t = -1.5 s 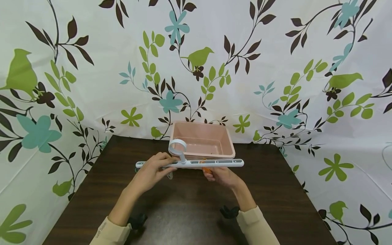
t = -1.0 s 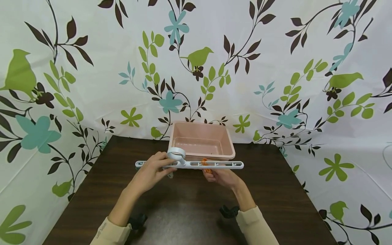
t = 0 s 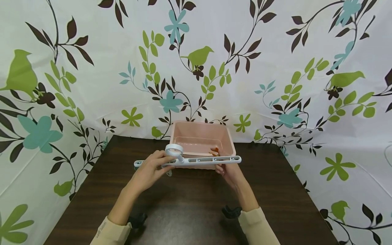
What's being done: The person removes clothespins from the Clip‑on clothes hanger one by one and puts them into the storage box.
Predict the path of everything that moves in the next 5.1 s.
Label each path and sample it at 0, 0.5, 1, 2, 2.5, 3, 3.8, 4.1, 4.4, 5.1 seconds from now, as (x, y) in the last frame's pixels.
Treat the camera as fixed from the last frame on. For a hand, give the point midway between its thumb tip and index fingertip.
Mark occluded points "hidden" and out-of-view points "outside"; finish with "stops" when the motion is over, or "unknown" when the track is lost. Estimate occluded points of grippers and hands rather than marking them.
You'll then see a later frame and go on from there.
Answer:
pale blue clip-on clothes hanger: (184, 162) (184, 162) (184, 163) (183, 162) (183, 162) (182, 161) (183, 162) (184, 159) (188, 158) (201, 160)
orange clothespin: (215, 151) (217, 145) (211, 134) hidden hidden hidden hidden hidden hidden hidden
white clothespin: (169, 173) (169, 173) (169, 174) (168, 174) (168, 174) (167, 174) (169, 173) (170, 169) (172, 169) (183, 166)
left hand: (172, 167) (173, 167) (173, 167) (172, 167) (172, 167) (171, 166) (173, 165) (174, 162) (173, 160) (163, 155)
right hand: (213, 150) (218, 144) (208, 135) (205, 137) (204, 138) (212, 144) (208, 163) (208, 163) (211, 164) (221, 169)

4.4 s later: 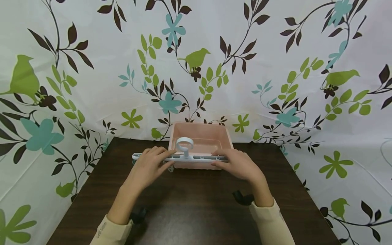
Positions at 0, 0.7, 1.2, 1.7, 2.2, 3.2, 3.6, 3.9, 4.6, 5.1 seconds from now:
pale blue clip-on clothes hanger: (187, 158) (199, 160) (206, 163) (209, 163) (213, 160) (216, 163) (216, 165) (216, 166) stops
teal clothespin: (134, 162) hidden hidden (160, 159) (159, 149) (162, 154) stops
white clothespin: hidden (167, 163) (172, 165) (176, 164) (180, 159) (182, 163) (182, 164) stops
white clothespin: (171, 168) (182, 165) (187, 169) (190, 168) (194, 163) (196, 168) (196, 169) (196, 171) (198, 173) (195, 173)
left hand: (172, 160) (162, 155) (169, 156) (170, 152) (161, 145) (166, 159) (165, 159) (165, 159) (163, 157) (162, 155)
right hand: (209, 163) (219, 168) (207, 168) (207, 169) (211, 167) (212, 169) (213, 170) (215, 171) (214, 173) (212, 174)

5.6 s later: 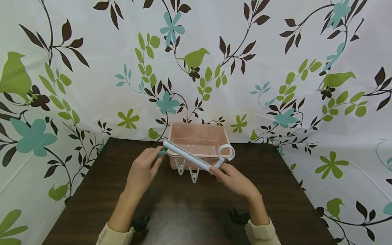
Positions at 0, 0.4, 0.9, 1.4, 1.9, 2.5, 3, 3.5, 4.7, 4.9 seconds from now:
pale blue clip-on clothes hanger: (214, 170) (214, 169) (214, 170) (215, 170) (220, 170) (222, 170) (223, 170) (225, 169) (221, 164) (219, 162)
teal clothespin: (162, 153) (163, 152) (163, 153) (163, 153) (164, 152) (168, 145) (179, 137) (183, 132) hidden hidden
white clothespin: (180, 167) (180, 169) (181, 169) (182, 168) (188, 165) (191, 164) (190, 165) (194, 163) (190, 158) (187, 158)
white clothespin: (194, 175) (194, 176) (195, 177) (196, 176) (201, 174) (203, 174) (204, 175) (206, 173) (202, 167) (200, 166)
left hand: (159, 154) (160, 153) (161, 154) (161, 155) (161, 153) (167, 147) (179, 141) (184, 133) (180, 146) (182, 150)
right hand: (211, 176) (210, 176) (210, 175) (211, 175) (216, 175) (219, 175) (219, 175) (221, 174) (221, 171) (217, 170)

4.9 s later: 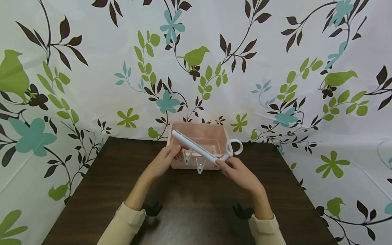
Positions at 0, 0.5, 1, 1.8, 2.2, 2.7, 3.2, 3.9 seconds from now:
pale blue clip-on clothes hanger: (219, 162) (213, 162) (213, 163) (212, 165) stops
white clothespin: (187, 158) (181, 160) (179, 160) stops
white clothespin: (200, 166) (194, 167) (193, 168) (193, 171) stops
left hand: (183, 149) (184, 159) (182, 161) (180, 164) (179, 165) (178, 167) stops
right hand: (218, 170) (211, 169) (211, 171) stops

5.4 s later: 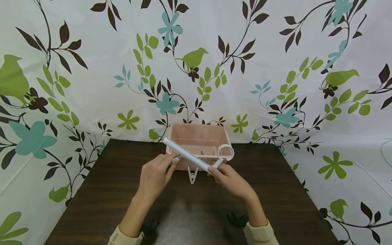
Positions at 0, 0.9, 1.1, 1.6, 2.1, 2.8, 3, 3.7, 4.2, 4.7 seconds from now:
pale blue clip-on clothes hanger: (211, 169) (214, 170) (216, 170) (218, 170) (216, 171) (216, 172) (217, 172) (219, 170) (219, 168) (219, 165)
white clothespin: (176, 159) (175, 159) (175, 156) (175, 147) (180, 136) (185, 132) (185, 131) hidden hidden hidden
white clothespin: (192, 176) (195, 175) (197, 174) (198, 175) (197, 176) (197, 176) (197, 176) (199, 175) (200, 172) (200, 168)
left hand: (175, 161) (175, 161) (175, 159) (174, 152) (180, 137) (185, 133) (185, 131) (184, 131) (185, 135) (195, 145)
right hand: (208, 175) (210, 175) (212, 174) (213, 175) (212, 175) (212, 176) (212, 177) (215, 175) (216, 173) (218, 173)

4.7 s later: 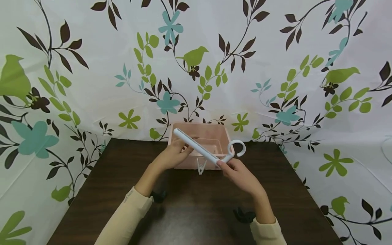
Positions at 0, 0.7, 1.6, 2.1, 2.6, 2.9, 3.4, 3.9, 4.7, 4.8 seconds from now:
white clothespin: (201, 167) (200, 166) (196, 166) (194, 162) (196, 160) (199, 157) (198, 159) (197, 160) (196, 159) (193, 159)
left hand: (196, 144) (207, 163) (200, 170) (196, 170) (196, 166) (197, 161) (196, 161) (196, 160) (197, 164) (198, 167)
right hand: (220, 171) (217, 169) (217, 171) (215, 171) (216, 170) (214, 166) stops

